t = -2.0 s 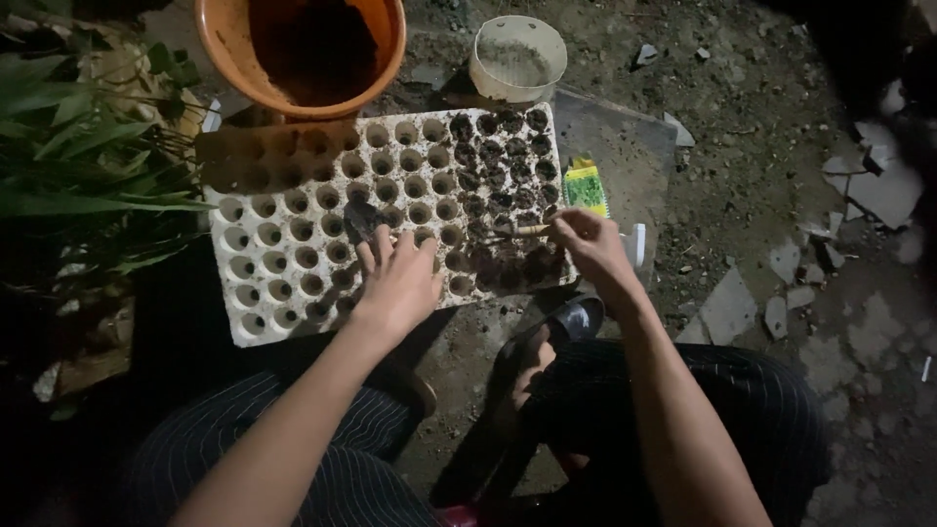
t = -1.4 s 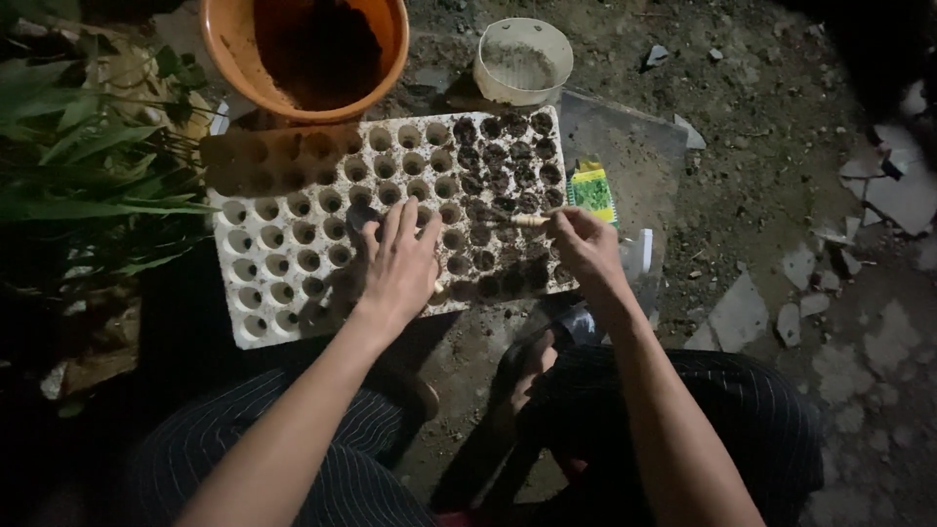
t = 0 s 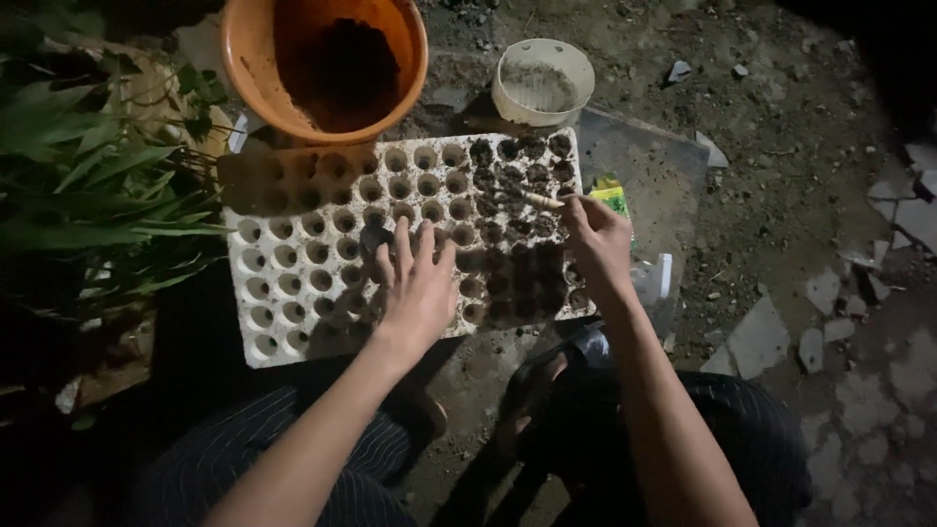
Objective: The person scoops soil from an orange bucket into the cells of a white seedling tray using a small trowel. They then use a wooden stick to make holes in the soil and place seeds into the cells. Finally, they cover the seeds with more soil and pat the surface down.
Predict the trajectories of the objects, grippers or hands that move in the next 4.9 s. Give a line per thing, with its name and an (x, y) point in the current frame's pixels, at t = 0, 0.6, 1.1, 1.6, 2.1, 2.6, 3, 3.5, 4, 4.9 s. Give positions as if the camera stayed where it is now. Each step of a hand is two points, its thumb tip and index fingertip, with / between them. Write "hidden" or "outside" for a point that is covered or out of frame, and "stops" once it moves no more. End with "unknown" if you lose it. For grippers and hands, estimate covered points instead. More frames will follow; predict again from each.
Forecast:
small hand rake with wooden handle: (536, 199) (535, 178) (532, 176) (534, 149) (538, 149) (538, 232) (539, 258) (539, 270) (543, 292) (545, 319)
right hand: (568, 198)/(560, 195) (565, 177)/(561, 175) (560, 174)/(557, 171) (564, 154)/(558, 153) (570, 152)/(561, 152) (569, 231)/(563, 232) (569, 260)/(560, 257) (573, 267)/(564, 262) (568, 295)/(561, 289) (573, 322)/(568, 313)

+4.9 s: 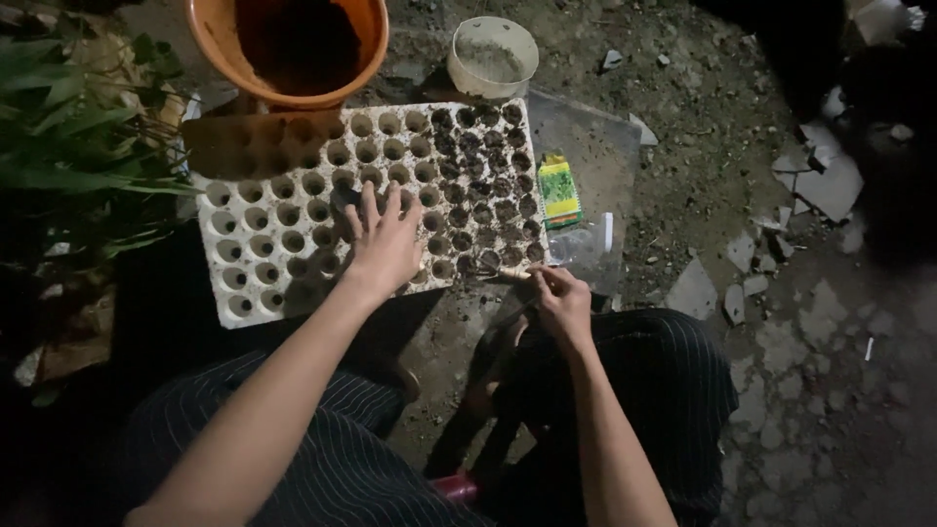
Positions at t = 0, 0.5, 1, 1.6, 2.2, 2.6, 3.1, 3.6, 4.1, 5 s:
small hand rake with wooden handle: (508, 272) (517, 260) (421, 262) (282, 260) (281, 223) stops
white plastic pot with wire hanger: (492, 59) (492, 59) (492, 59) (492, 60) (455, 124) (430, 164) (439, 180) (432, 194) (366, 124) (271, 75)
left hand: (421, 249)/(417, 207) (435, 246)/(423, 229) (417, 226)/(410, 226) (292, 245)/(268, 244) (402, 142)/(387, 117) (438, 185)/(410, 160) (452, 195)/(419, 191) (436, 206)/(406, 210) (353, 128)/(343, 153) (252, 91)/(254, 131)
right hand: (534, 276)/(529, 268) (543, 271)/(538, 268) (422, 252)/(416, 289) (520, 79)/(527, 101) (506, 112)/(519, 148) (447, 177)/(451, 181) (461, 208)/(458, 204) (440, 219)/(438, 220) (472, 129)/(468, 125) (460, 135)/(472, 136)

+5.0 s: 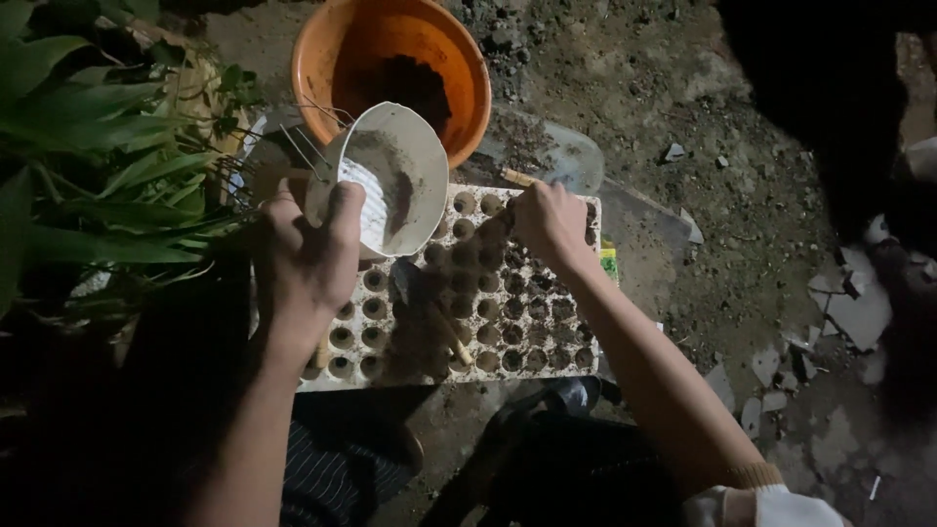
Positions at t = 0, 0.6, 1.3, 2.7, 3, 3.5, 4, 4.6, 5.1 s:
white plastic pot with wire hanger: (384, 180) (462, 229) (557, 263) (422, 149) (456, 167) (523, 233) (542, 248) (491, 208) (471, 187)
left hand: (360, 195)/(343, 219) (451, 236)/(418, 227) (530, 276)/(490, 253) (372, 147)/(348, 154) (410, 168)/(371, 195) (519, 252)/(467, 227) (550, 261)/(499, 237) (480, 211)/(418, 212) (444, 187)/(367, 213)
right hand: (522, 212)/(533, 215) (549, 228)/(537, 221) (527, 256)/(518, 258) (510, 230)/(512, 230) (513, 241)/(517, 242) (494, 242)/(496, 236) (508, 236)/(506, 234) (550, 233)/(544, 233) (512, 257)/(512, 256)

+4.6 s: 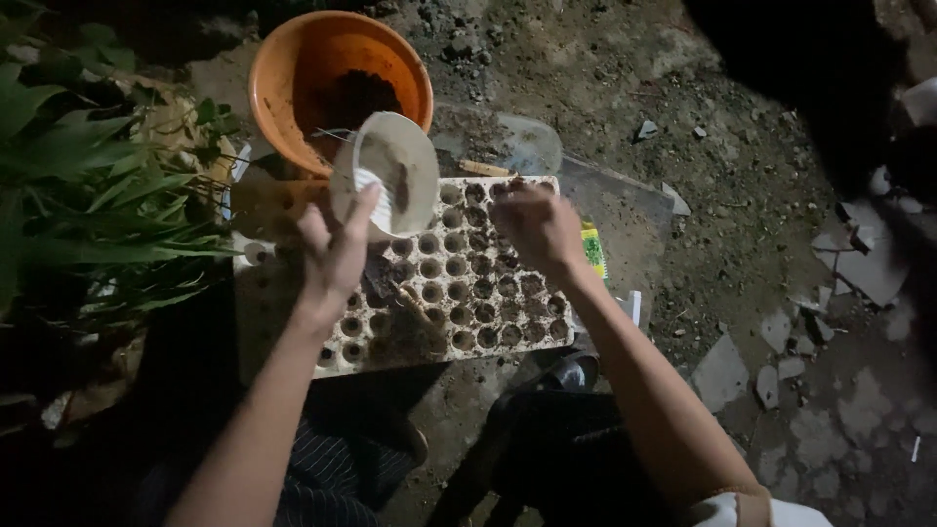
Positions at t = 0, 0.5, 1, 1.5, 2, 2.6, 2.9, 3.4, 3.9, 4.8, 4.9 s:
white plastic pot with wire hanger: (385, 176) (372, 164) (374, 166) (384, 167) (463, 218) (454, 210) (442, 206) (441, 207) (403, 189) (439, 211) (464, 219)
left hand: (401, 188)/(364, 203) (364, 170)/(319, 209) (360, 177)/(333, 213) (374, 169)/(319, 202) (489, 242)/(457, 220) (485, 222)/(443, 211) (462, 213)/(416, 203) (451, 215)/(418, 213) (411, 196)/(392, 203) (467, 224)/(427, 209) (480, 241)/(454, 227)
right hand: (500, 212)/(497, 213) (480, 243)/(481, 243) (487, 239)/(487, 235) (500, 262)/(498, 261) (480, 238)/(478, 229) (469, 221)/(468, 226) (483, 211)/(476, 214) (471, 234)/(471, 227) (482, 264)/(481, 260) (480, 241)/(488, 241) (470, 241)/(476, 243)

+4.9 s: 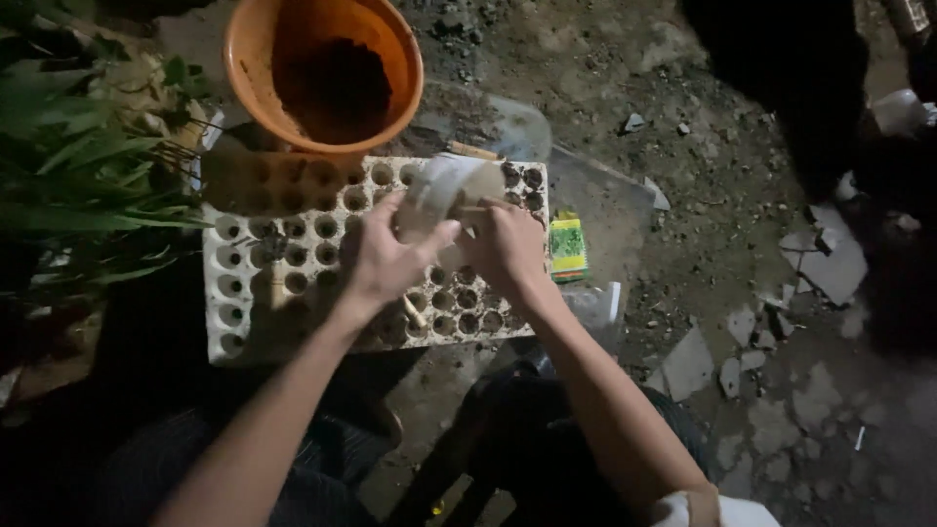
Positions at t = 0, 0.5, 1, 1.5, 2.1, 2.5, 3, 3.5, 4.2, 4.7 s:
white plastic pot with wire hanger: (451, 205) (449, 195) (401, 182) (381, 172) (435, 203) (471, 216) (455, 214) (446, 213) (418, 202) (426, 204)
left hand: (467, 228)/(440, 213) (485, 214)/(442, 201) (416, 195)/(398, 201) (393, 191)/(364, 192) (450, 222)/(424, 212) (486, 243)/(465, 223) (448, 228)/(425, 223) (428, 223)/(405, 230) (437, 205)/(406, 211) (436, 202)/(412, 222)
right hand: (456, 228)/(461, 229) (464, 215)/(464, 215) (488, 241)/(481, 244) (473, 273)/(473, 268) (475, 223)/(461, 220) (477, 235)/(477, 233) (482, 206)/(476, 201) (470, 215)/(470, 220) (474, 297)/(475, 298) (467, 299)/(470, 305)

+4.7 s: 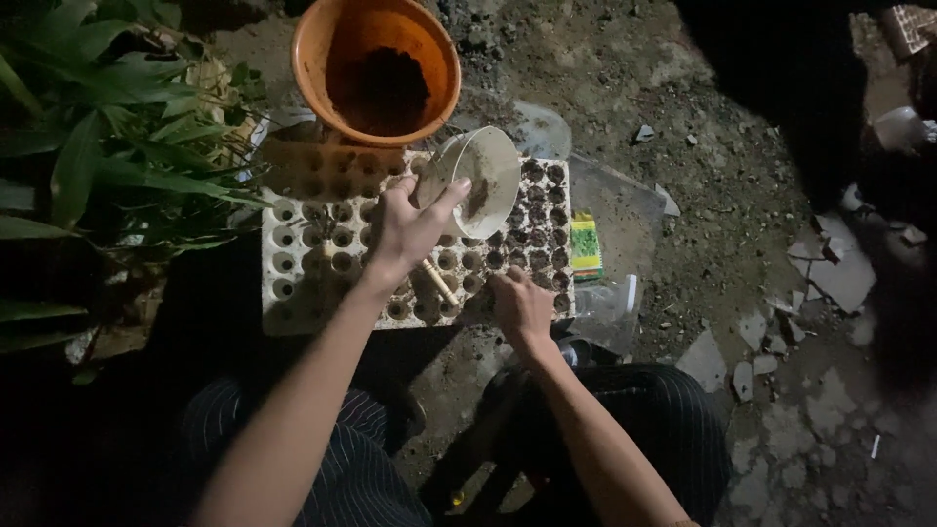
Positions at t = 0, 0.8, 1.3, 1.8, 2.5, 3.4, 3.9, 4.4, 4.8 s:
white plastic pot with wire hanger: (470, 181) (504, 222) (483, 213) (454, 178) (463, 183) (483, 220) (486, 228) (481, 207) (425, 172)
left hand: (480, 178)/(455, 199) (531, 254)/(506, 227) (503, 223)/(485, 220) (472, 175)/(444, 187) (487, 189)/(462, 194) (506, 226)/(490, 206) (503, 228)/(493, 221) (491, 224)/(466, 209) (444, 168)/(416, 178)
right hand: (491, 286)/(494, 291) (511, 242)/(508, 241) (519, 240)/(526, 240) (490, 304)/(493, 314) (496, 297)/(498, 306) (499, 236)/(504, 232) (510, 232)/(503, 224) (522, 227)/(518, 211) (496, 284)/(503, 284)

